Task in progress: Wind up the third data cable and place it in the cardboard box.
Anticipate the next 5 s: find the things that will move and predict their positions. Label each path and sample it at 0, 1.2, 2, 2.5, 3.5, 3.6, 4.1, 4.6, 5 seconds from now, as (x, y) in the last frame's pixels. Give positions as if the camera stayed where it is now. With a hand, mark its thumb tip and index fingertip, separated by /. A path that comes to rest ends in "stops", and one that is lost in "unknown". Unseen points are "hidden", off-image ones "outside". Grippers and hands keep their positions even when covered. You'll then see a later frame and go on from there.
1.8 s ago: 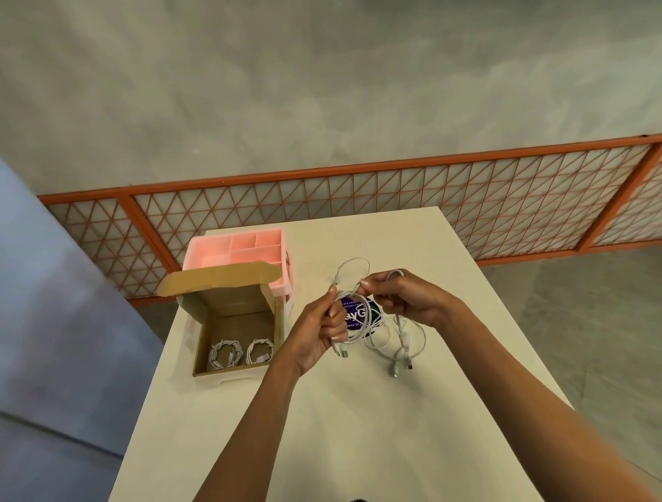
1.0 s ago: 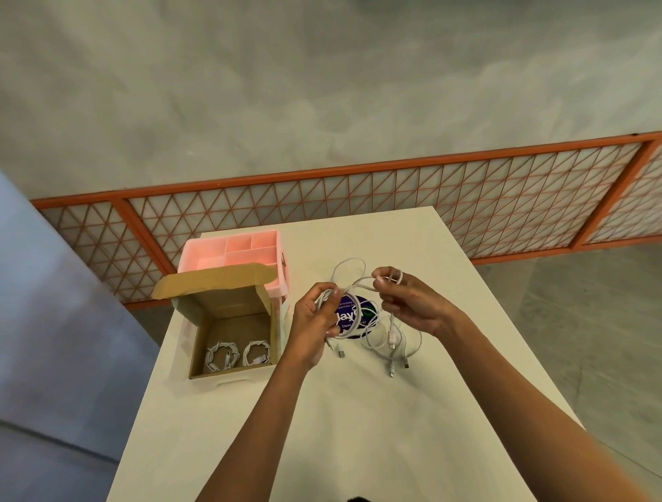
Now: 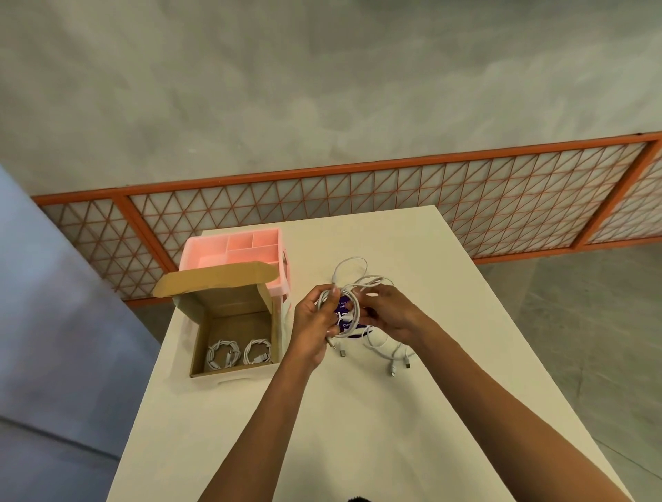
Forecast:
white data cable: (341, 307) (341, 304) (327, 305) (319, 300) (330, 309) (334, 309) (342, 308) (342, 307) (324, 300)
left hand: (338, 289)/(342, 291) (335, 285)/(334, 288) (323, 294)/(322, 294) (311, 284)/(310, 289) (337, 297)/(329, 299) (328, 290)/(330, 297) (327, 290)/(331, 299) (348, 298)/(347, 285) (326, 290)/(319, 278)
right hand: (351, 294)/(345, 298) (344, 320)/(357, 317) (365, 264)/(353, 275) (385, 259)/(389, 267) (353, 311)/(350, 315) (357, 306)/(355, 311) (368, 296)/(364, 302) (369, 288)/(365, 296) (389, 278)/(375, 292)

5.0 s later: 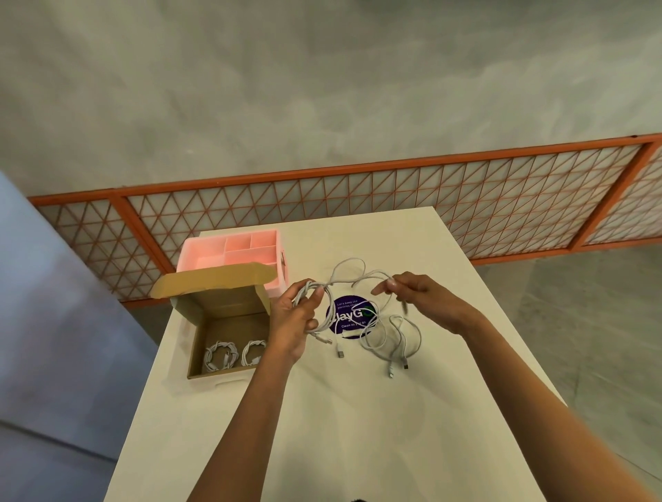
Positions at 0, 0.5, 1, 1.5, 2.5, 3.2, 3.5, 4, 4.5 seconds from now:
white data cable: (322, 301) (339, 307) (331, 299) (318, 304) (311, 306) (321, 303) (312, 292) (335, 295) (329, 298)
left hand: (324, 291)/(317, 279) (346, 300)/(343, 291) (336, 295)/(330, 285) (319, 290)/(311, 285) (307, 295)/(302, 294) (331, 308)/(324, 291) (326, 292)/(311, 279) (347, 292)/(333, 281) (345, 298)/(333, 286)
right hand: (387, 279)/(373, 293) (353, 298)/(354, 298) (334, 310)/(335, 302) (346, 325)/(330, 320) (356, 275)/(363, 296) (377, 265)/(369, 277) (382, 277)/(374, 286) (363, 290)/(356, 289) (331, 308)/(327, 311)

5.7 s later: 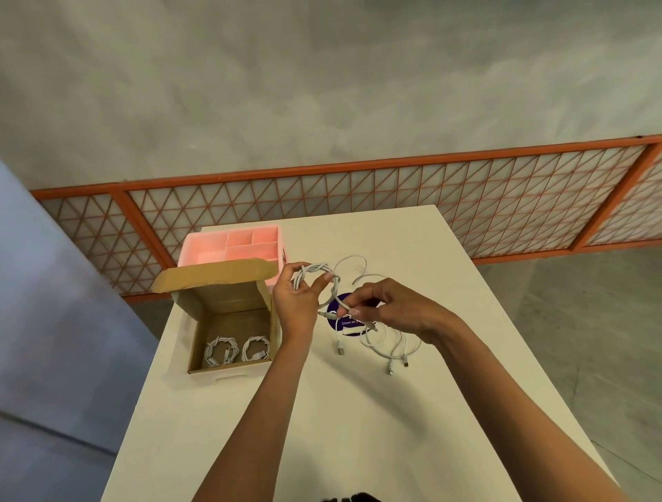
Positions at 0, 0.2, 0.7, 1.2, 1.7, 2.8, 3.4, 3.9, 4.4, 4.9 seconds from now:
white data cable: (319, 282) (314, 284) (325, 276) (345, 283) (341, 281) (351, 283) (342, 288) (346, 287) (343, 289) (342, 292)
left hand: (331, 274)/(313, 266) (323, 272)/(304, 266) (336, 269)/(316, 261) (314, 267)/(326, 282) (314, 271)/(326, 283) (334, 272)/(339, 280) (321, 278)/(326, 284) (326, 275)/(329, 284) (323, 278)/(332, 295) (325, 281)/(334, 288)
right hand: (352, 311)/(338, 314) (344, 318)/(333, 322) (346, 323)/(342, 321) (352, 313)/(347, 307) (362, 289)/(342, 291) (364, 289)/(350, 294) (365, 286)/(356, 299) (352, 295)/(349, 301) (355, 291)/(347, 294) (345, 300)/(354, 309)

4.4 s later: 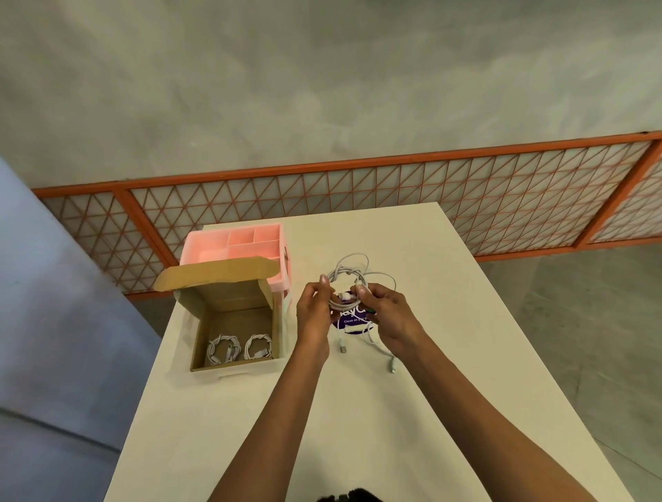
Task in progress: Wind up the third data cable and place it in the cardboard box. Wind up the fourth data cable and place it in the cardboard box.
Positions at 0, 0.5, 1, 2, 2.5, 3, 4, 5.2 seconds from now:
white data cable: (345, 288) (345, 290) (342, 303) (229, 324) (225, 327) stops
white data cable: (370, 331) (370, 331) (370, 331) (370, 331) (370, 331) (370, 331) (367, 323) (335, 303)
left hand: (325, 277)/(334, 293) (327, 279)/(336, 286) (331, 301)/(326, 295) (195, 346)/(191, 341) (193, 358)/(192, 351) (211, 357)/(208, 349) (344, 319)/(344, 328) (314, 265)/(334, 254)
right hand: (357, 289)/(349, 292) (348, 298)/(356, 308) (356, 299)/(350, 307) (247, 324)/(247, 327) (235, 325)/(241, 330) (247, 333)/(243, 340) (374, 316)/(372, 314) (349, 300)/(341, 311)

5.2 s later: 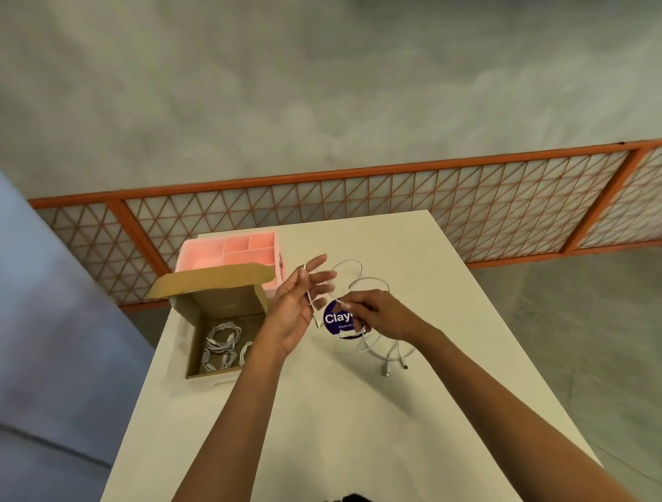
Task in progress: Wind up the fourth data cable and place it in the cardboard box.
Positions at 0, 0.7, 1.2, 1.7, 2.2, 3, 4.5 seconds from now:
white data cable: (329, 306) (344, 297) (340, 302) (324, 299) (330, 292) (339, 302) (326, 294)
left hand: (308, 268)/(328, 258) (336, 297)/(359, 308) (332, 291)/(340, 304) (315, 273)/(333, 255) (330, 286)/(337, 272) (333, 290)/(340, 303) (327, 276)/(326, 255)
right hand: (343, 303)/(336, 314) (339, 274)/(352, 284) (344, 266)/(352, 284) (343, 308)/(347, 328) (333, 293)/(349, 313) (346, 280)/(355, 310) (332, 321)/(335, 346)

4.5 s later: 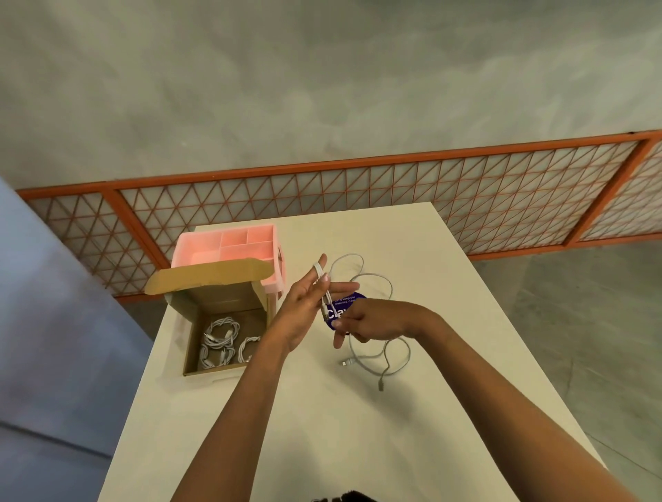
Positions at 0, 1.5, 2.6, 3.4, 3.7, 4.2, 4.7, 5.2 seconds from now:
white data cable: (326, 293) (350, 306) (339, 302) (351, 309) (348, 309) (344, 306) (341, 308) (355, 307)
left hand: (327, 274)/(326, 252) (335, 294)/(332, 315) (320, 279)/(315, 301) (336, 294)/(328, 316) (332, 292)/(325, 315) (324, 287)/(321, 309) (323, 294)/(331, 311) (336, 302)/(337, 323)
right hand: (332, 321)/(336, 346) (358, 288)/(368, 307) (364, 328)/(361, 333) (353, 285)/(345, 286) (348, 294)/(340, 301) (350, 323)/(343, 312) (347, 287)/(333, 297) (380, 250)/(371, 257)

